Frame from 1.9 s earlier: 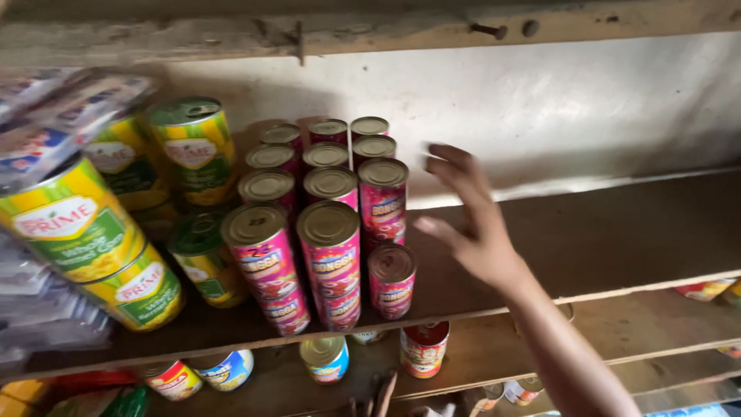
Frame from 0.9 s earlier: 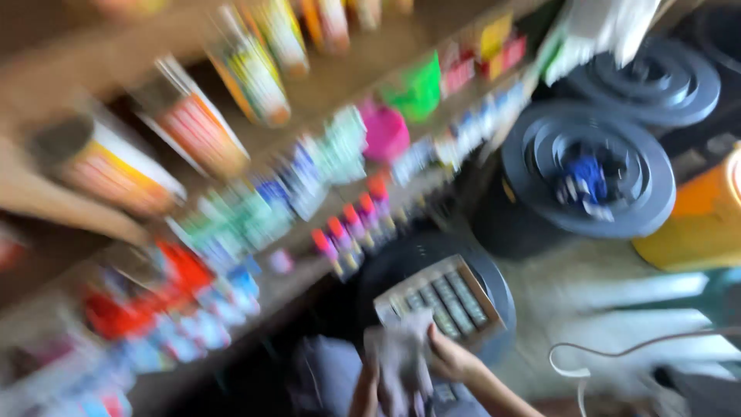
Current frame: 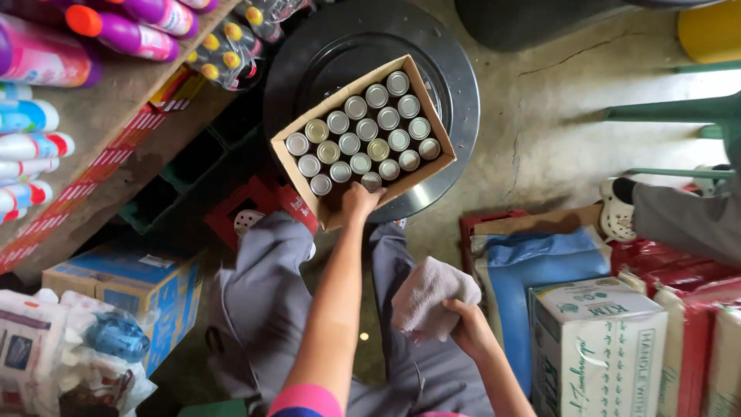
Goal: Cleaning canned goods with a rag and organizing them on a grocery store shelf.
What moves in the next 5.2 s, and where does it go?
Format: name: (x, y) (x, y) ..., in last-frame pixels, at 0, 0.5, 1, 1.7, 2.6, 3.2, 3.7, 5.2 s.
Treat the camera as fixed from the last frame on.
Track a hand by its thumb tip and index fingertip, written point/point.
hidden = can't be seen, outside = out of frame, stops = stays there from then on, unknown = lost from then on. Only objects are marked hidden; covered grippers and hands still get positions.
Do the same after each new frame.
grey cleaning rag: (431, 298) (463, 265) (394, 343) (382, 392) outside (375, 358) (365, 369) (386, 378)
pink Bongga can: (370, 182) (357, 193) (374, 262) (361, 338) (346, 280) (357, 293) (344, 247) hidden
left hand: (384, 189)/(357, 192) (363, 211)/(346, 195) (395, 305)/(358, 267) (381, 379)/(384, 325) (365, 330)/(357, 285) (335, 284)/(353, 269) (342, 260)/(365, 244) (379, 334)/(343, 303)
right hand: (449, 304)/(440, 292) (481, 278)/(472, 264) (383, 380)/(377, 331) outside/(356, 410) outside (391, 395)/(354, 361) (370, 408)/(378, 355) (388, 399)/(370, 381)

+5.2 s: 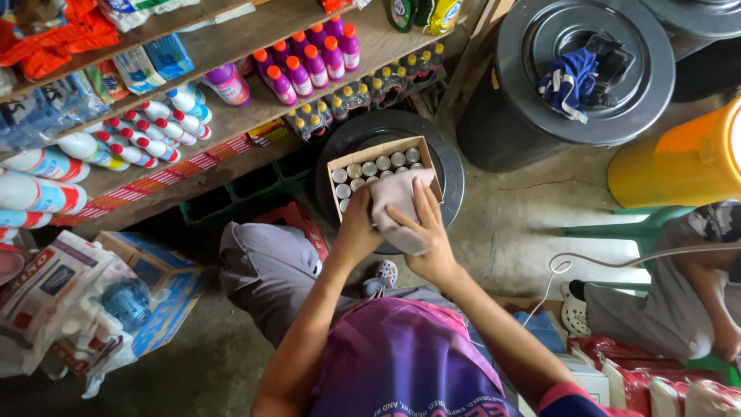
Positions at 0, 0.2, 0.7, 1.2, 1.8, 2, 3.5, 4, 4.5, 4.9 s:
grey cleaning rag: (401, 206) (405, 197) (391, 192) (399, 185) (385, 190) (378, 212) (360, 223) (382, 196) (373, 221) (372, 205)
pink Bongga can: hidden (375, 201) (375, 214) (367, 191) (348, 188) (343, 181) (343, 187) (329, 187) (312, 180) (334, 178)
left hand: (392, 222)/(377, 185) (396, 217)/(377, 184) (382, 224)/(368, 187) (358, 196)/(374, 187) (339, 189)/(360, 186) (328, 184)/(353, 174) (320, 187)/(341, 181) (317, 178)/(307, 166) (285, 184)/(286, 167) (343, 208)/(309, 184)
right hand: (398, 227)/(392, 205) (411, 218)/(391, 199) (399, 221)/(396, 166) (395, 211)/(385, 197) (392, 209)/(369, 194) (383, 226)/(375, 194) (359, 238)/(360, 204) (369, 211)/(372, 198) (366, 211)/(369, 201) (356, 173)/(358, 164)

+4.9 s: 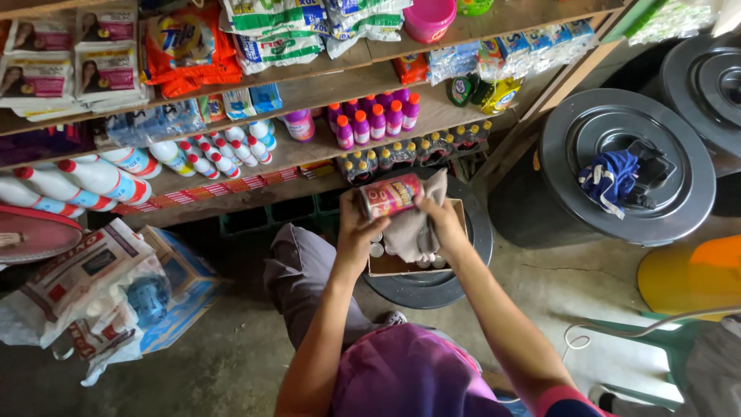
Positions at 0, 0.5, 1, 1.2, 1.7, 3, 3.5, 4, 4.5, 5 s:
grey cleaning rag: (413, 228) (408, 212) (261, 123) (182, 75) outside outside outside outside outside outside
pink Bongga can: (389, 196) (393, 184) outside hidden hidden hidden hidden hidden hidden hidden
left hand: (393, 221)/(368, 194) (406, 227)/(390, 206) (204, 121)/(204, 82) (164, 81)/(142, 28) outside outside outside outside outside outside
right hand: (409, 196)/(410, 191) (414, 183)/(412, 174) (356, 45)/outside outside unknown

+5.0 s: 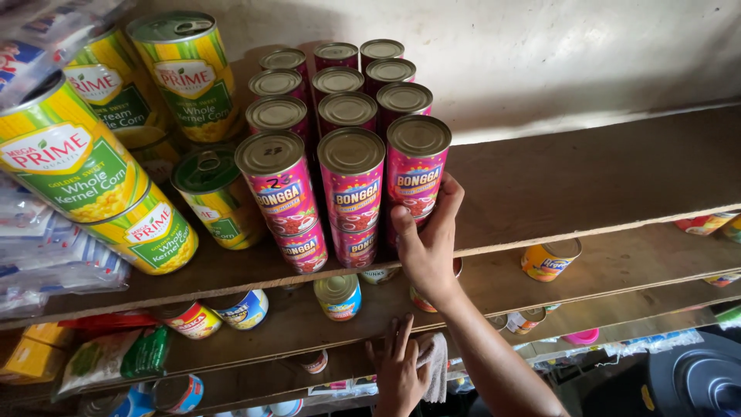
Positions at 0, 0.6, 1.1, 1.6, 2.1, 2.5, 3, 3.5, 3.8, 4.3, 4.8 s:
grey cleaning rag: (434, 366) (433, 365) (433, 364) (435, 361) (471, 363) (512, 394) outside outside outside outside outside
pink Bongga can: hidden hidden hidden hidden hidden hidden hidden (532, 400) (532, 400) (488, 401) (536, 412)
left hand: (427, 363)/(417, 348) (426, 363)/(415, 346) (424, 363)/(414, 347) (427, 360)/(416, 348) (459, 367)/(449, 343) (494, 374)/(494, 366) outside outside outside outside/(483, 401) outside/(514, 406)
right hand: (399, 210)/(433, 174) (401, 210)/(431, 176) (395, 243)/(426, 189) (389, 242)/(419, 197) (539, 306)/(532, 274) (547, 415)/(575, 387) outside outside outside outside outside

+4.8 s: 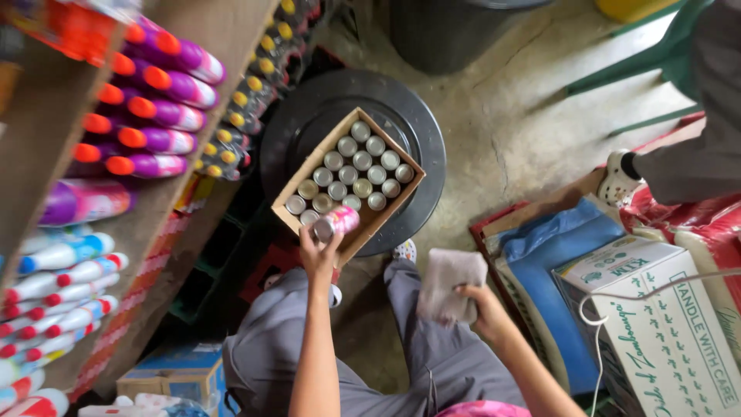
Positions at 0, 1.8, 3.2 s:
grey cleaning rag: (450, 285) (418, 415) (422, 368)
pink Bongga can: (336, 224) (402, 309) (389, 372)
left hand: (342, 231)/(324, 222) (403, 293)/(411, 288) (407, 344)/(375, 310)
right hand: (461, 290)/(458, 276) outside/(416, 407) (423, 410)/(407, 374)

